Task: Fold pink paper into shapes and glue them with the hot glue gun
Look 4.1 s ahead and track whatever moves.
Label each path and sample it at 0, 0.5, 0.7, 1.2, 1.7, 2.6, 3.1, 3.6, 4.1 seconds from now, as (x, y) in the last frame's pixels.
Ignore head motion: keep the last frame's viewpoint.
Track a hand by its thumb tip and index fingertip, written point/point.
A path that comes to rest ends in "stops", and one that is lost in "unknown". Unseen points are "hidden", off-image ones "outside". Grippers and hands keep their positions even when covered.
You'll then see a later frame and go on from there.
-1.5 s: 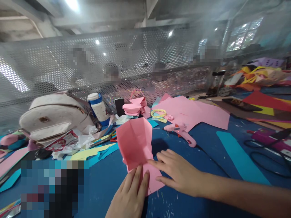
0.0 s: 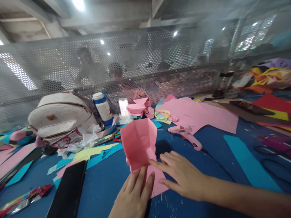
left hand: outside/(153, 174) (158, 217)/(152, 173) (156, 217)/(153, 173) (160, 216)/(152, 174) outside/(153, 173) (160, 217)/(154, 173) (159, 214)/(155, 173) (158, 212)/(155, 174) (157, 211)/(155, 175)

